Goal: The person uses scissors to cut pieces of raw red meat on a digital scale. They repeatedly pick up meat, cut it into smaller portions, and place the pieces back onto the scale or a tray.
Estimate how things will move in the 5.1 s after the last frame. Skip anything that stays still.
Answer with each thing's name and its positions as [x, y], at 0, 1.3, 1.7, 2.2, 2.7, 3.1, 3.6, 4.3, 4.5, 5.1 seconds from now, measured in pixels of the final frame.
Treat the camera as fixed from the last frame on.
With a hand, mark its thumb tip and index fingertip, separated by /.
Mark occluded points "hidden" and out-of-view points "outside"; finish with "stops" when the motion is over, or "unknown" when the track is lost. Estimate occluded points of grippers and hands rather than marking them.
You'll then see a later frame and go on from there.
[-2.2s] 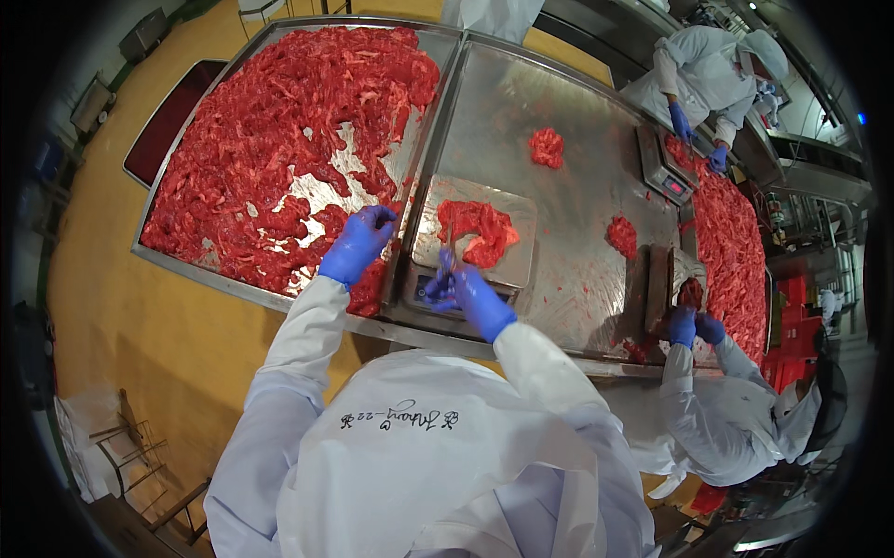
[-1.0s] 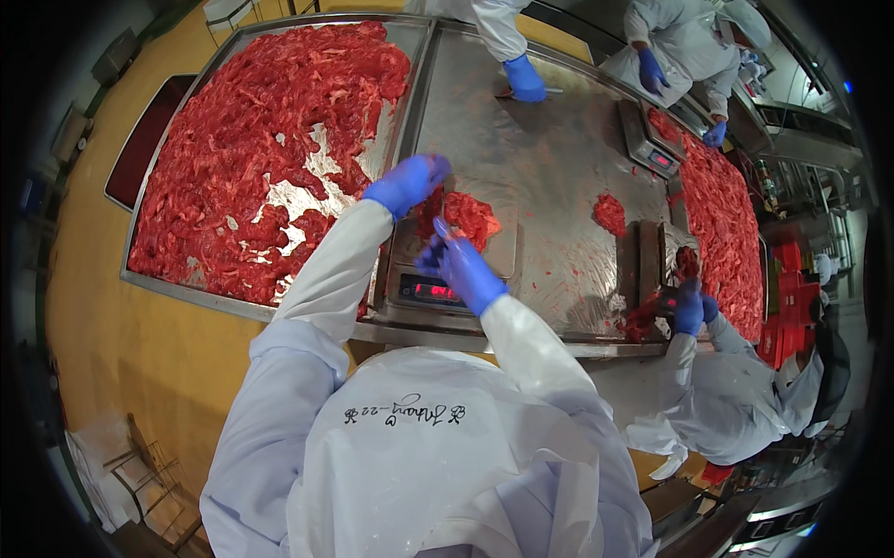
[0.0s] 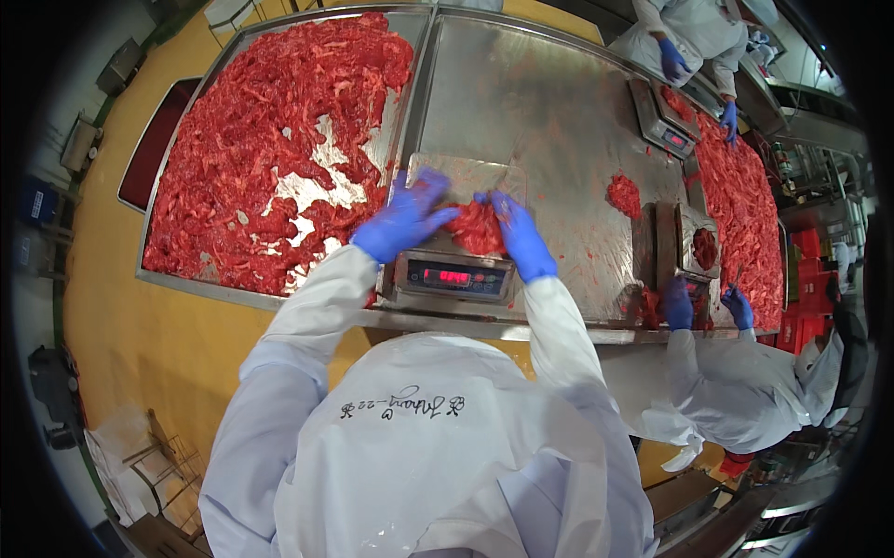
metal scissors: [494, 194] [574, 202] [592, 218] [595, 249] [582, 229] [536, 176] [582, 243] [509, 252] [483, 255] [529, 160]
portion of raw red meat with pale fat: [476, 227] [499, 116] [499, 116] [499, 116] [499, 116] [499, 116] hidden hidden hidden hidden
portion of raw red meat: hidden [368, 227] [430, 159] [477, 197] [477, 197] [477, 197] [477, 197] [477, 197] [477, 197] [493, 196]
left hand: [457, 226]/[446, 180] [363, 229]/[359, 218] [434, 165]/[437, 145] [375, 245]/[373, 228] [391, 191]/[392, 181] [470, 232]/[478, 199] [371, 253]/[380, 246] [347, 199]/[335, 170] [328, 211]/[329, 186] [488, 217]/[479, 185]
right hand: [499, 195]/[488, 194] [553, 214]/[549, 193] [567, 226]/[561, 201] [576, 257]/[567, 234] [562, 236]/[548, 218] [520, 197]/[509, 183] [586, 246]/[555, 240] [423, 261]/[407, 251] [476, 274]/[468, 267] [505, 180]/[495, 174]

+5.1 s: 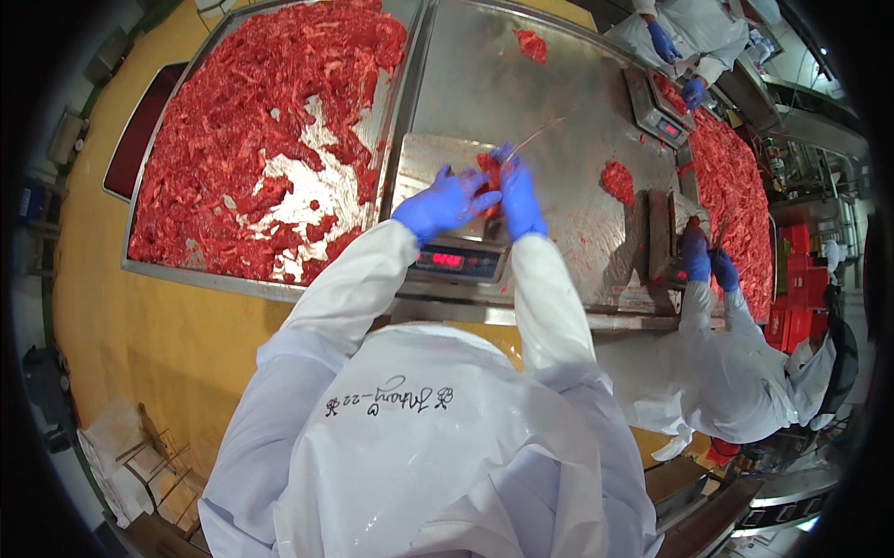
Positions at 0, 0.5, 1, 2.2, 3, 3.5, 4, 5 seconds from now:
metal scissors: [525, 144] [534, 167] [540, 185] [558, 208] [546, 253] [546, 212] [540, 181] [495, 235]
portion of raw red meat: [489, 179] [552, 215] [511, 120] stops
left hand: [483, 199]/[473, 167] [516, 242]/[527, 205] [249, 245]/[229, 238] [357, 205]/[358, 178] [346, 211]/[334, 193] [358, 242]/[361, 231] [426, 181]/[425, 170] [443, 198]/[452, 187]
right hand: [501, 163]/[490, 156] [586, 213]/[560, 192] [523, 193]/[512, 187] [561, 213]/[541, 195] [548, 239]/[526, 241] [528, 220]/[524, 220] [565, 191]/[530, 194] [500, 226]/[482, 242]

